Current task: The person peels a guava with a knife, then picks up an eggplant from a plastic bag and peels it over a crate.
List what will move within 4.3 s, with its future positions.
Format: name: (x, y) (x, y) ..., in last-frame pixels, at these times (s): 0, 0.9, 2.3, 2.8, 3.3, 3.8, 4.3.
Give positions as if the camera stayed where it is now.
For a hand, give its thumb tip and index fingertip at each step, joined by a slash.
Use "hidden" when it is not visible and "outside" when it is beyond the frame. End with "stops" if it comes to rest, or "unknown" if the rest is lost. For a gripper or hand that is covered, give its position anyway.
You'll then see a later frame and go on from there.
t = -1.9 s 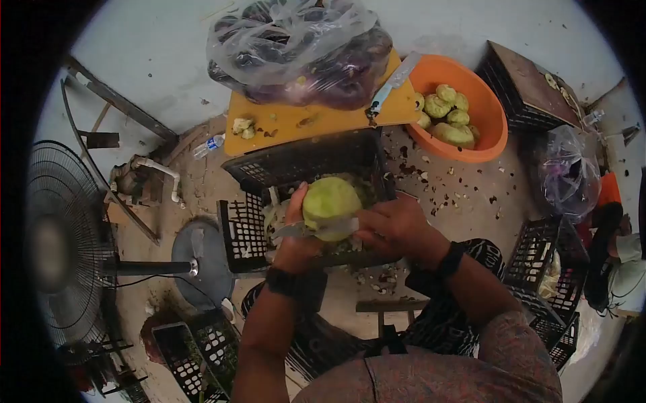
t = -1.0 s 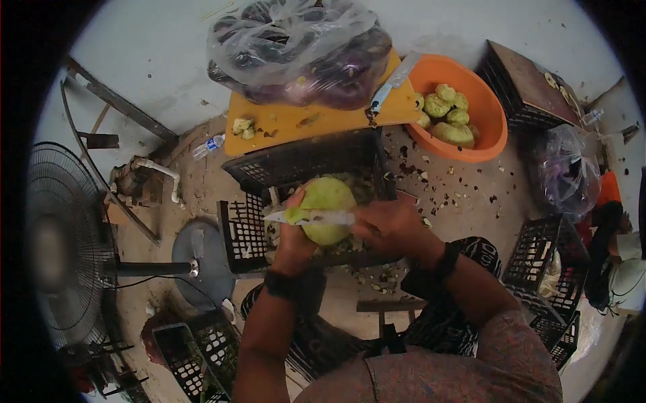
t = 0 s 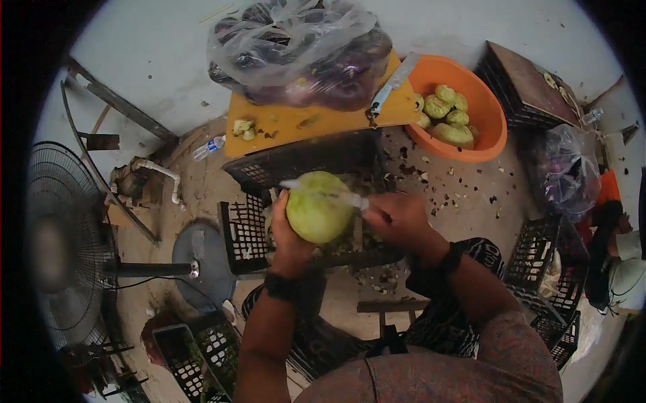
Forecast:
round peeled pale green fruit: (319, 207) (318, 203) (314, 203) (309, 198) (316, 192) (354, 181) (337, 191)
small pointed paring knife: (329, 194) (339, 171) (321, 218) (360, 164) (361, 160) (373, 141) (355, 144)
left hand: (284, 193)/(311, 178) (272, 190)/(314, 174) (270, 192)/(306, 175) (269, 190)/(305, 173) (280, 183)/(310, 170) (308, 180)/(312, 169) (300, 180)/(330, 170)
right hand: (367, 213)/(374, 209) (365, 206)/(371, 204) (359, 232)/(360, 223) (374, 202)/(377, 201) (369, 198)/(372, 193) (386, 163)/(364, 167) (370, 173)/(357, 180)

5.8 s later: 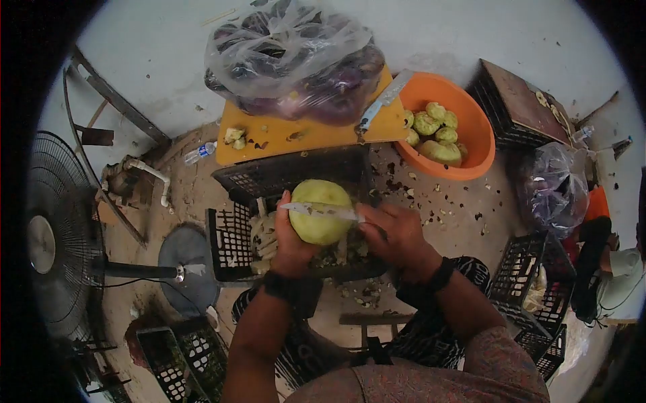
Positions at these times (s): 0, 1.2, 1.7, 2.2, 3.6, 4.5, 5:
round peeled pale green fruit: (320, 212) (352, 187) (424, 126) stops
small pointed paring knife: (329, 212) (430, 158) (442, 156) (408, 151) (367, 144) (347, 146) (341, 148)
round dark purple eggplant: hidden hidden hidden hidden (257, 52) (238, 66) (248, 49)
left hand: (283, 193)/(317, 185) (361, 184)/(379, 187) (364, 174)/(365, 171) (300, 93)/(298, 90) (265, 62)/(255, 56) (239, 68)/(238, 57) (257, 56)/(250, 36)
right hand: (365, 227)/(361, 209) (446, 194)/(448, 181) (458, 191)/(459, 180) (432, 188)/(431, 176) (387, 167)/(388, 160) (371, 169)/(372, 159) (365, 170)/(365, 161)

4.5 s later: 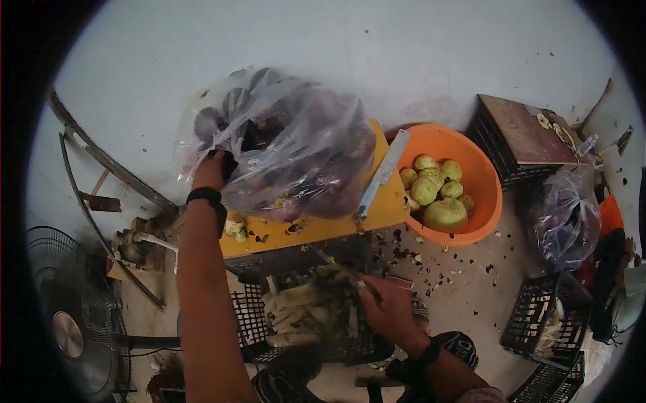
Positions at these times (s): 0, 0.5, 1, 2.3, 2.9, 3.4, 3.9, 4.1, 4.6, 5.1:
small pointed paring knife: (339, 268) (334, 270) (342, 274) (288, 281) (288, 294) (299, 296) (275, 329) (275, 329) (309, 273) (310, 297)
round dark purple eggplant: (223, 163) (226, 151) (155, 198) (293, 324) (291, 325) (303, 326) (271, 317) (272, 317) (274, 319) (272, 313)
left hand: (224, 165)/(222, 152) (237, 159)/(226, 135) (142, 207)/(136, 192) (260, 321)/(278, 307) (264, 313)/(285, 302) (273, 316)/(301, 303) (238, 318)/(263, 297) (239, 318)/(264, 298) (238, 316)/(262, 298) (243, 311)/(262, 297)
right hand: (364, 292)/(365, 278) (359, 292)/(359, 280) (360, 295)/(362, 283) (309, 316)/(310, 309) (309, 328)/(317, 317) (321, 313)/(325, 301) (307, 342)/(307, 331) (305, 344)/(306, 333) (329, 308)/(334, 295) (325, 326)/(326, 304)

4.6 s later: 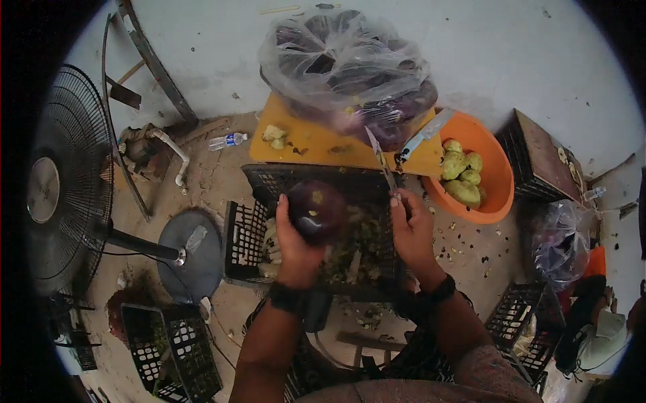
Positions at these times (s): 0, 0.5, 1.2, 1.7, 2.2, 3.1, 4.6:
small pointed paring knife: (382, 163) (378, 185) (344, 206) (333, 223) (326, 224) (330, 232) (331, 238)
round dark purple eggplant: (316, 212) (312, 208) (321, 207) (328, 211) (326, 213) (327, 216) (328, 221)
left hand: (278, 198)/(308, 188) (283, 195)/(305, 189) (292, 192)/(318, 186) (295, 197)/(326, 191) (292, 198)/(323, 191) (293, 203)/(324, 197) (297, 206)/(326, 200)
right hand: (392, 202)/(395, 194) (382, 221)/(391, 196) (369, 233)/(376, 226) (358, 243)/(365, 243) (349, 240)/(357, 236) (351, 246)/(359, 214) (352, 250)/(359, 212)

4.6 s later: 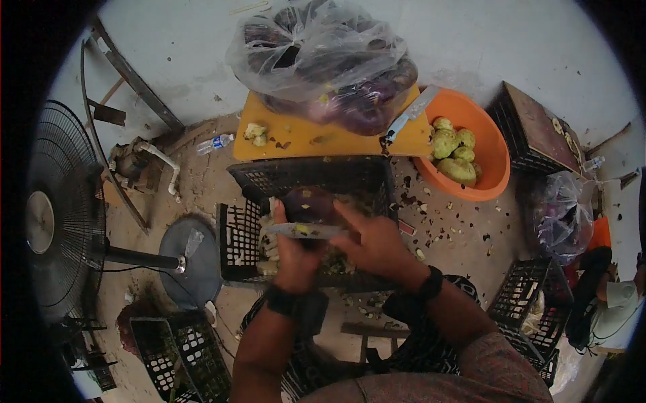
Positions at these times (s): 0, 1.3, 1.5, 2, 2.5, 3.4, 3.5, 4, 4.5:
left hand: (277, 203)/(306, 193) (282, 204)/(315, 196) (285, 204)/(319, 197) (283, 202)/(317, 197) (283, 204)/(318, 197) (279, 198)/(317, 191) (281, 198)/(317, 192) (279, 197)/(312, 191) (279, 198)/(311, 192)

